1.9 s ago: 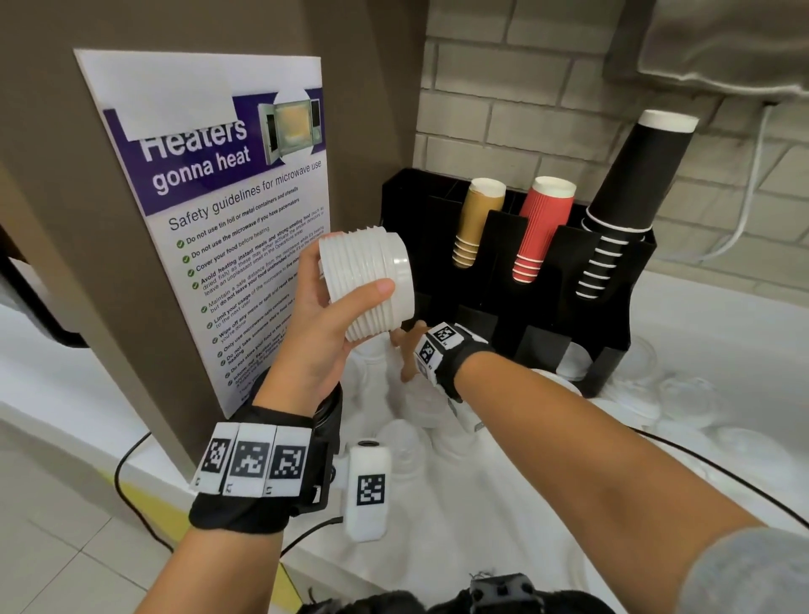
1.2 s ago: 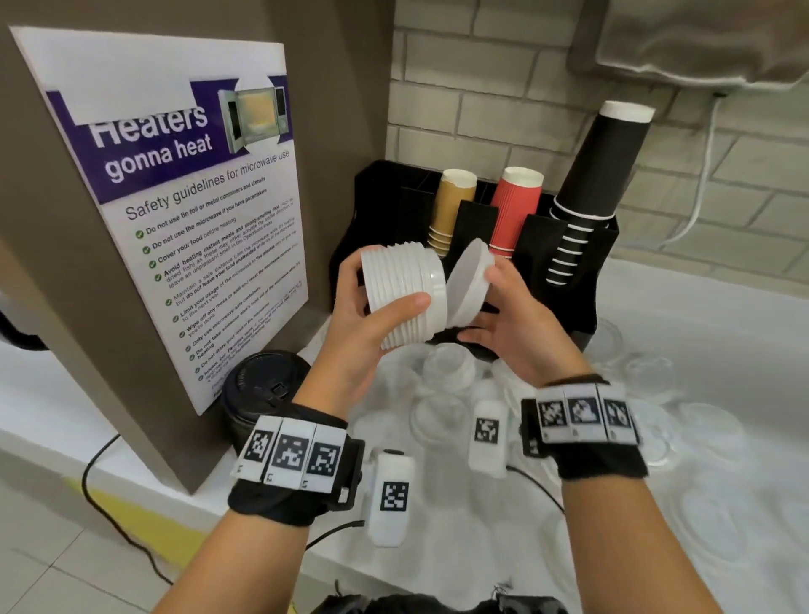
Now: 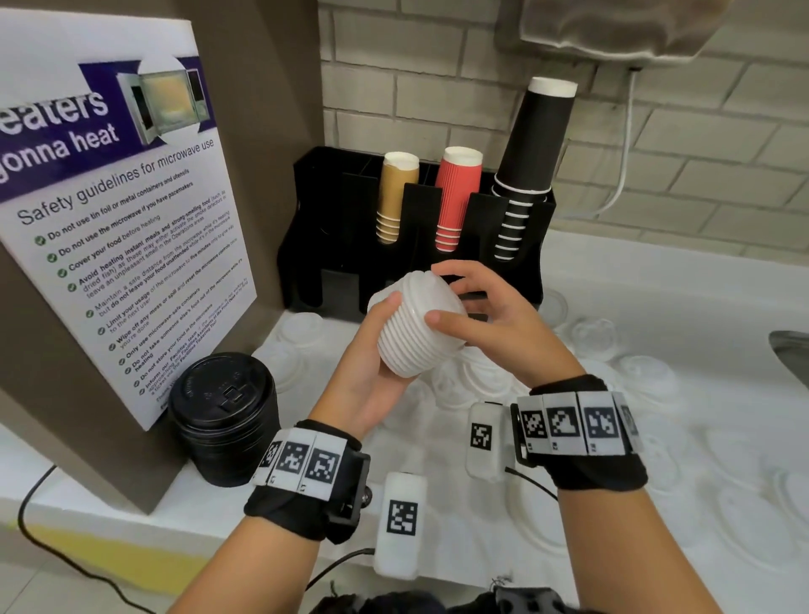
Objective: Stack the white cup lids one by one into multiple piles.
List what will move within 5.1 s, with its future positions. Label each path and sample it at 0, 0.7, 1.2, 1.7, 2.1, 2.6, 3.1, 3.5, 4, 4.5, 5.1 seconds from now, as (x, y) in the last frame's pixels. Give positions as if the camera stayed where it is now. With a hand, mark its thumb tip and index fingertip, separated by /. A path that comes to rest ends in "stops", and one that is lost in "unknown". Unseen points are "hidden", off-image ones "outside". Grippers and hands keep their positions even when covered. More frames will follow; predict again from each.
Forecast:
stack of white cup lids: (416, 325) (446, 428) (466, 459) stops
white cup lid: (430, 304) (453, 411) (476, 442) (466, 442) (466, 442) (466, 442) (466, 442) (466, 442) (466, 442) (466, 442) hidden
white cup lid: hidden hidden hidden hidden hidden hidden hidden hidden (417, 326) (482, 384) (467, 438)
small white cup lid: hidden (408, 349) (408, 349) (412, 344) (392, 342) (385, 347) (385, 347) (385, 347) (385, 347) hidden hidden
left hand: (402, 294)/(427, 286) (445, 389)/(453, 390) (471, 423)/(479, 421) (389, 346)/(400, 346) (357, 334)/(369, 332) (351, 329)/(360, 325) (336, 313)/(339, 303) (338, 313)/(344, 302) (343, 321)/(349, 311) (432, 376)/(445, 379) (448, 427)/(445, 405)
right hand: (428, 312)/(432, 267) (462, 339)/(454, 338) (498, 391)/(487, 385) (417, 356)/(403, 327) (380, 363)/(387, 328) (422, 349)/(434, 335) (403, 377)/(423, 350) (408, 375)/(405, 334) (406, 346)/(427, 316) (482, 409)/(488, 363) (458, 475)/(470, 399)

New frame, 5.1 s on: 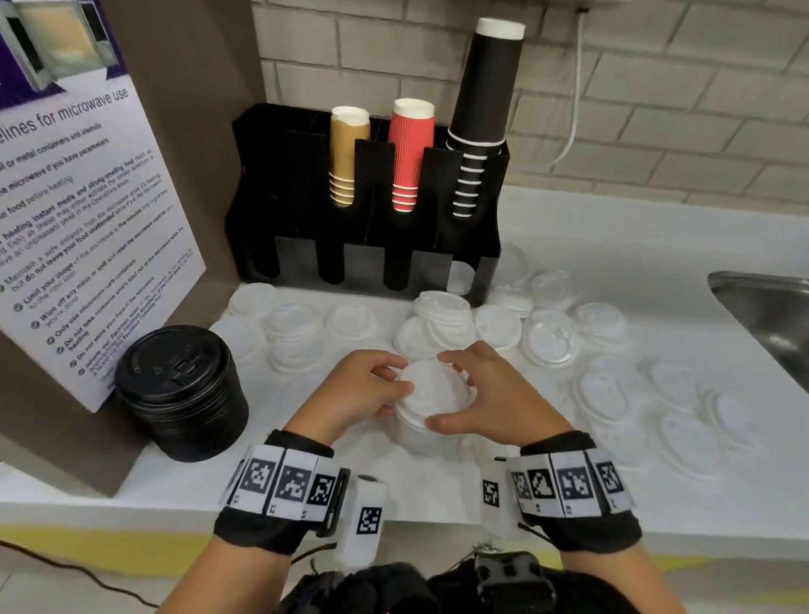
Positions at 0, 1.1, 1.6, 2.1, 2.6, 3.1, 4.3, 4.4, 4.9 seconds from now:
white cup lid: hidden (484, 382) (435, 384) stops
left hand: (412, 382)/(409, 362) (414, 411)/(415, 356) (407, 424)/(414, 367) (401, 403)/(402, 354) (378, 349)/(373, 328) (362, 339)/(355, 321) (373, 346)/(366, 328) (372, 346)/(365, 328) (404, 358)/(403, 339)
right hand: (424, 425)/(433, 353) (480, 409)/(489, 350) (429, 415)/(428, 362) (446, 358)/(445, 324) (425, 340)/(431, 291) (396, 293)/(387, 263) (446, 349)/(416, 318) (447, 339)/(415, 306) (455, 321)/(450, 271)

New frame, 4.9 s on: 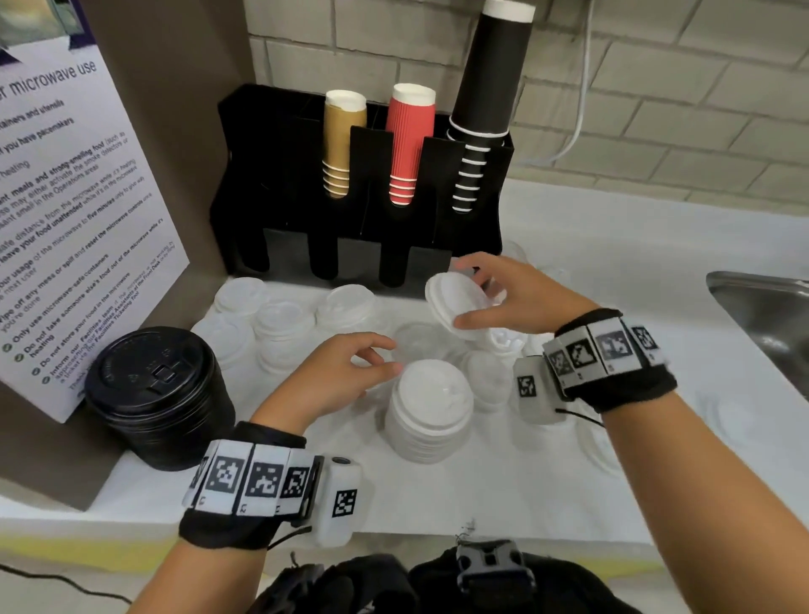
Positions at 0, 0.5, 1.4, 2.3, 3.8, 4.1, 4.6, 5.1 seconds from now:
white cup lid: (456, 304) (450, 391) (434, 391) stops
white cup lid: (488, 376) (487, 375) (486, 373) (476, 335) (501, 376) stops
white cup lid: hidden (501, 326) (501, 326) hidden (489, 322) (466, 312) (431, 323) (431, 323)
left hand: (402, 362)/(400, 341) (393, 384)/(404, 364) (403, 371)/(405, 362) (404, 378)/(410, 360) (397, 366)/(401, 358) (392, 367)/(393, 359) (386, 364)/(391, 356) (402, 357)/(407, 349)
right hand: (455, 324)/(451, 270) (444, 425)/(442, 354) (480, 406)/(468, 343) (470, 356)/(483, 298) (474, 345)/(485, 295) (456, 302)/(477, 270) (545, 344)/(542, 305) (550, 347)/(544, 320)

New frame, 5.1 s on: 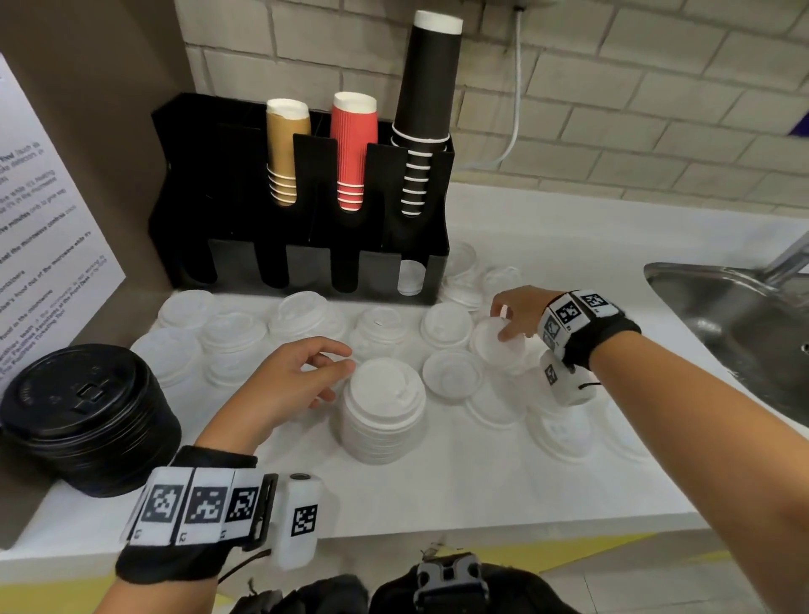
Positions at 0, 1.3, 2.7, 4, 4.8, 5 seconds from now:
white cup lid: (501, 342) (479, 319) stops
white cup lid: (562, 430) hidden (380, 390) (384, 385) hidden hidden
white cup lid: hidden hidden hidden (449, 379) (386, 387) (386, 386)
left hand: (351, 359)/(356, 351) (355, 356)/(362, 350) (360, 435)/(369, 367) (366, 420)/(364, 351) (368, 428)/(370, 363) (364, 433)/(365, 354)
right hand: (500, 341)/(494, 316) (553, 457)/(546, 388) (374, 423)/(363, 362) (444, 402)/(447, 348) (375, 412)/(371, 366) (371, 420)/(367, 370)

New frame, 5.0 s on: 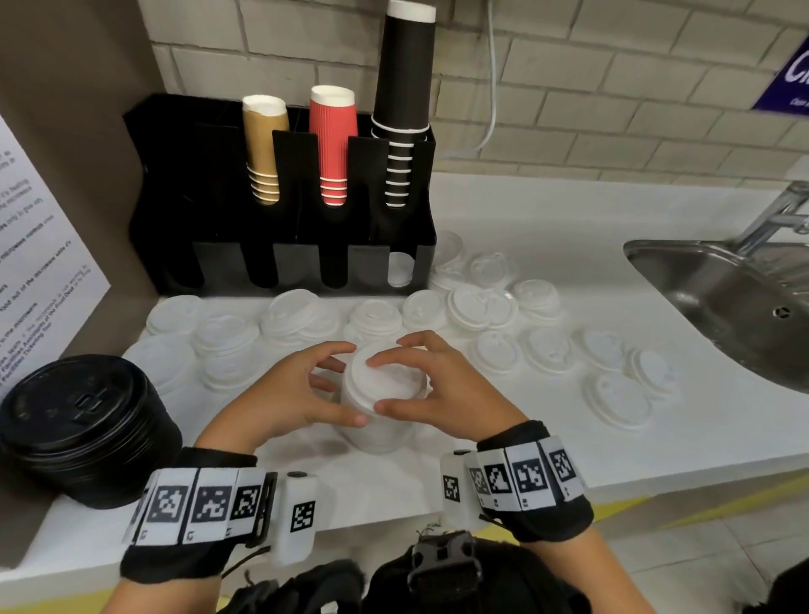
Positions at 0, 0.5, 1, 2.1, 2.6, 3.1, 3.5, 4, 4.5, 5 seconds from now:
stack of white cup lids: (379, 405) (379, 405) (379, 405) (379, 405) (379, 405) (379, 405) (379, 405) (379, 405) (398, 377) (397, 379)
white cup lid: (550, 349) (549, 343) (548, 339) (385, 368) (386, 371) (388, 370) (388, 370) (388, 370) (400, 352) hidden
white cup lid: (619, 400) (619, 400) (619, 400) (619, 400) (619, 400) (579, 396) (550, 392) (525, 398) (457, 349) (404, 352)
left hand: (367, 423)/(362, 346) (373, 360)/(370, 332) (379, 393)/(371, 334) (381, 421)/(374, 351) (384, 423)/(382, 344) (386, 422)/(386, 348) (384, 423)/(381, 347) (390, 419)/(379, 336) (403, 405)/(394, 323) (408, 397)/(394, 328)
right hand: (374, 409)/(366, 361) (535, 356)/(549, 337) (535, 340)/(555, 319) (375, 398)/(374, 327) (393, 385)/(405, 318) (534, 389)/(575, 359) (533, 415)/(544, 364) (512, 422)/(517, 365) (452, 363)/(455, 315) (394, 365)/(391, 320)

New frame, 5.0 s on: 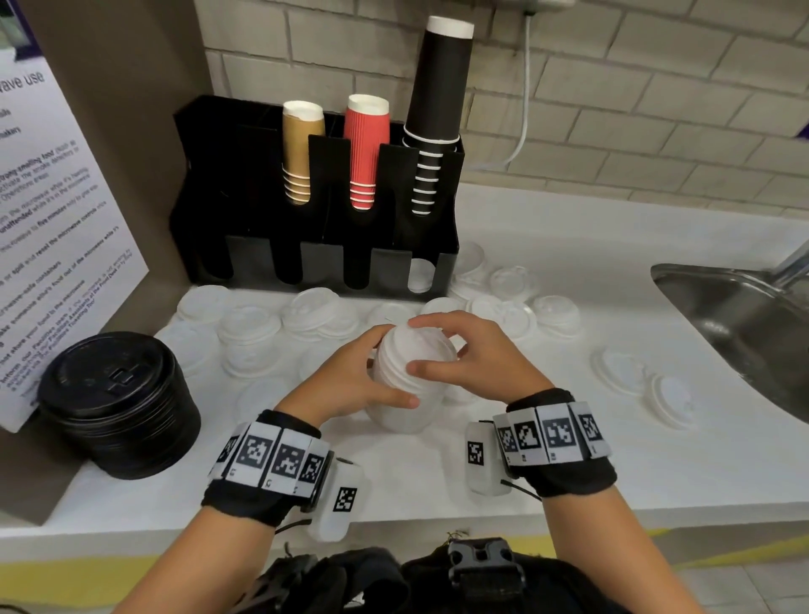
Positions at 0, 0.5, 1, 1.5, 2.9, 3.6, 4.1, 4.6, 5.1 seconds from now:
white cup lid: (489, 315) (489, 315) (489, 315) (489, 315) (489, 315) (484, 307) (550, 321) (555, 310) hidden
white cup lid: (621, 371) (621, 371) (594, 372) (574, 372) (421, 345) stops
white cup lid: hidden hidden (514, 320) (514, 320) (514, 320) (514, 320) (514, 320) (478, 322) (484, 295)
right hand: (408, 367)/(407, 323) (407, 366)/(413, 316) (556, 369)/(591, 348) (561, 376)/(565, 341) (404, 372)/(407, 332) (471, 331)/(491, 286) (549, 355)/(556, 306) (457, 347)/(471, 329) (478, 307)/(479, 281)

